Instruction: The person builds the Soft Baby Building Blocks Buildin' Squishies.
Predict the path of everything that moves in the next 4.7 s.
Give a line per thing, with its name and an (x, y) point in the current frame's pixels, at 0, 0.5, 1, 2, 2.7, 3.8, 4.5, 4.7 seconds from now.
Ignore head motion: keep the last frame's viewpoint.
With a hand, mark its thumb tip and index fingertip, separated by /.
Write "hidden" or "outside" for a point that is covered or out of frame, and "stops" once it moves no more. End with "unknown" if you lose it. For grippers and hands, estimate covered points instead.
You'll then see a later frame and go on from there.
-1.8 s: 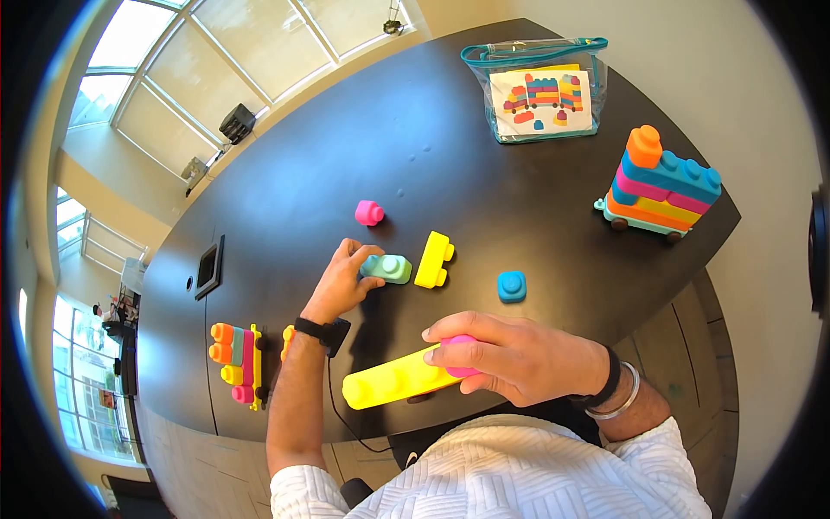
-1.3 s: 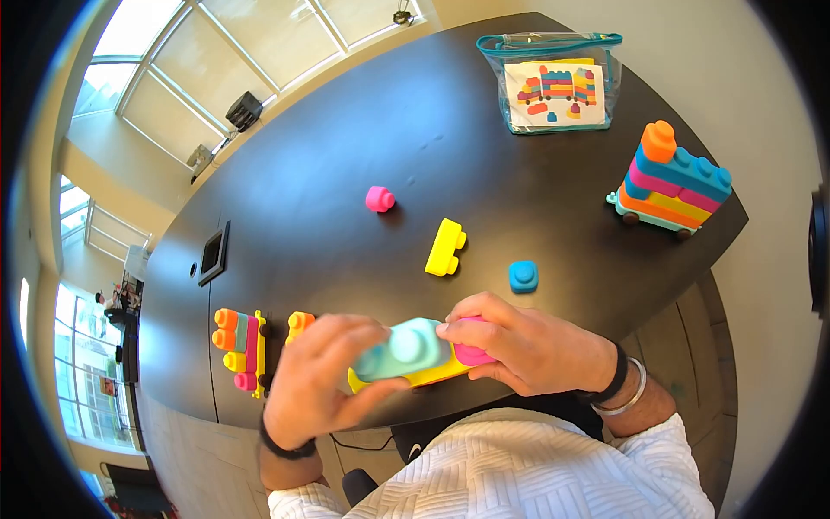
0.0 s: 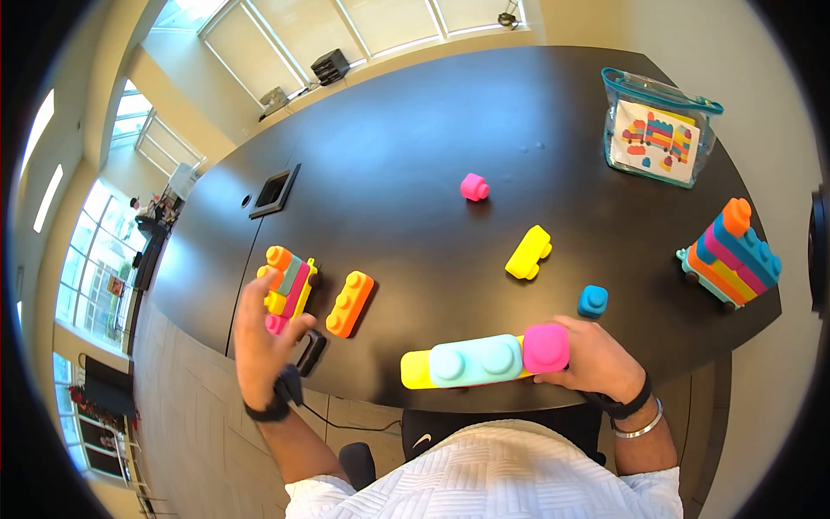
mint green two-stud block: (475, 361) (481, 303) (512, 270) (524, 266) (546, 284) (546, 284) (674, 337) (688, 306)
block train car with orange base: (482, 368) (493, 327) (527, 305) (518, 297) (556, 310) (556, 310) (654, 345) (660, 319)
small block train car with yellow base: (288, 288) (299, 269) (399, 257) (411, 261) (425, 255) (425, 255) (427, 247) (460, 221)
left hand: (312, 316)/(272, 268) (280, 288)/(270, 270) (359, 242)/(370, 225) (378, 248)/(384, 238) (360, 252)/(370, 215) (524, 311)/(555, 255) (406, 273)/(387, 242) (443, 255)/(422, 227)
right hand: (536, 376)/(539, 343) (538, 353)/(548, 316) (559, 347)/(588, 321) (542, 342)/(556, 308) (727, 265)/(747, 249) (761, 268)/(761, 235) (672, 380)/(698, 316) (692, 330)/(716, 280)

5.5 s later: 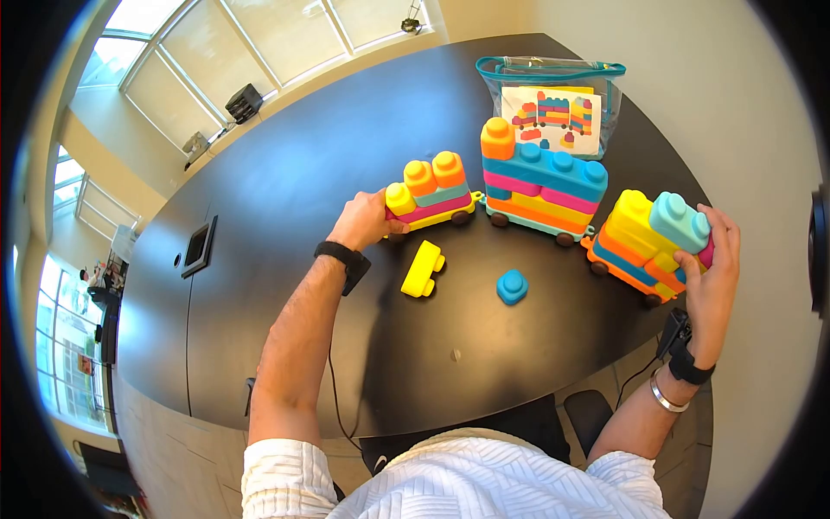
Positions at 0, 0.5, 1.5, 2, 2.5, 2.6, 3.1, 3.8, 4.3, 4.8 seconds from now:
mint green two-stud block: (680, 222) (681, 224) (690, 221) (687, 216) (684, 213) (684, 213) (681, 212) (677, 208) (677, 208) (640, 181)
block train car with orange base: (647, 248) (648, 248) (652, 244) (648, 238) (643, 235) (643, 235) (640, 235) (643, 237) (639, 232) (618, 212)
small block train car with yellow base: (429, 197) (436, 196) (424, 198) (423, 198) (422, 198) (421, 197) (421, 199) (415, 208) (415, 208) (393, 213)
blue-topped block train car with mint base: (539, 188) (539, 188) (539, 188) (539, 188) (539, 188) (539, 188) (539, 188) (539, 188) (539, 188) (498, 181)
pink single-stud block: hidden hidden hidden hidden hidden hidden hidden (368, 198) (364, 321) (285, 391)
left hand: (405, 226)/(391, 200) (411, 224)/(394, 199) (481, 256)/(476, 231) (481, 260)/(473, 235) (480, 257)/(474, 232) (479, 257)/(474, 232) (482, 261)/(482, 229) (363, 211)/(372, 190) (357, 316)/(352, 284) (369, 237)/(350, 208)
right hand: (687, 253)/(700, 206) (686, 254)/(701, 208) (692, 250)/(712, 203) (686, 244)/(711, 197) (684, 241)/(708, 195) (683, 242)/(707, 196) (683, 241)/(705, 195) (683, 239)/(703, 192) (678, 239)/(703, 187) (646, 236)/(714, 175)

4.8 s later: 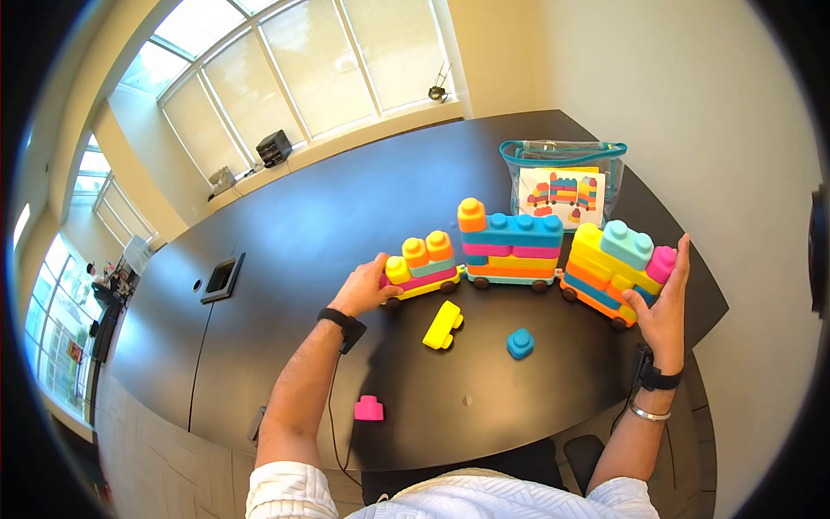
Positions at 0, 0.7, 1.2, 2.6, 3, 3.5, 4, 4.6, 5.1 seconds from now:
mint green two-stud block: (626, 244) (487, 214) (447, 210) stops
block train car with orange base: (612, 272) (491, 248) (454, 241) stops
small block train car with yellow base: (423, 270) (320, 300) (306, 308) stops
blue-topped block train car with mint base: (512, 248) (390, 260) (365, 260) stops
pink single-stud block: (368, 409) (368, 409) (368, 409) (379, 412) (352, 406) (394, 411) (457, 332) (428, 298) (429, 306)
blue single-stud block: (520, 344) (520, 344) (520, 344) (452, 395) (425, 414) (405, 413) (386, 411) stops
yellow two-stud block: (444, 326) (444, 326) (444, 326) (444, 326) (444, 326) (444, 326) (444, 326) (416, 317) (419, 319)
left hand: (402, 288)/(388, 262) (308, 323)/(291, 307) (292, 332)/(271, 315) (380, 424)/(365, 394) (367, 417)/(334, 386) (389, 427)/(369, 395) (357, 421)/(333, 392) (320, 409)/(299, 387) (324, 413)/(303, 393)
right hand: (629, 286)/(683, 230) (610, 285)/(654, 230) (527, 351)/(524, 310) (458, 407)/(444, 378) (431, 427)/(414, 398) (376, 444)/(360, 382) (446, 346)/(430, 318) (418, 318)/(396, 286) (416, 326)/(404, 295)

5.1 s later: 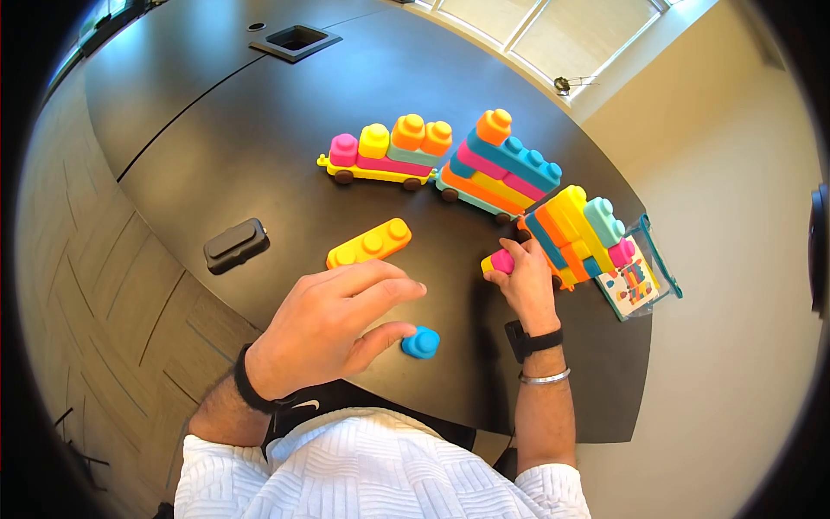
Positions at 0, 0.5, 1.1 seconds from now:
pink single-stud block: (502, 262) (528, 345) (517, 359)
yellow two-stud block: (488, 266) (518, 327) (514, 343)
left hand: (410, 331)/(412, 291) (399, 322)/(402, 283) (417, 355)/(425, 320)
right hand: (488, 272)/(504, 238) (524, 354)/(522, 327) (511, 379)/(519, 345)

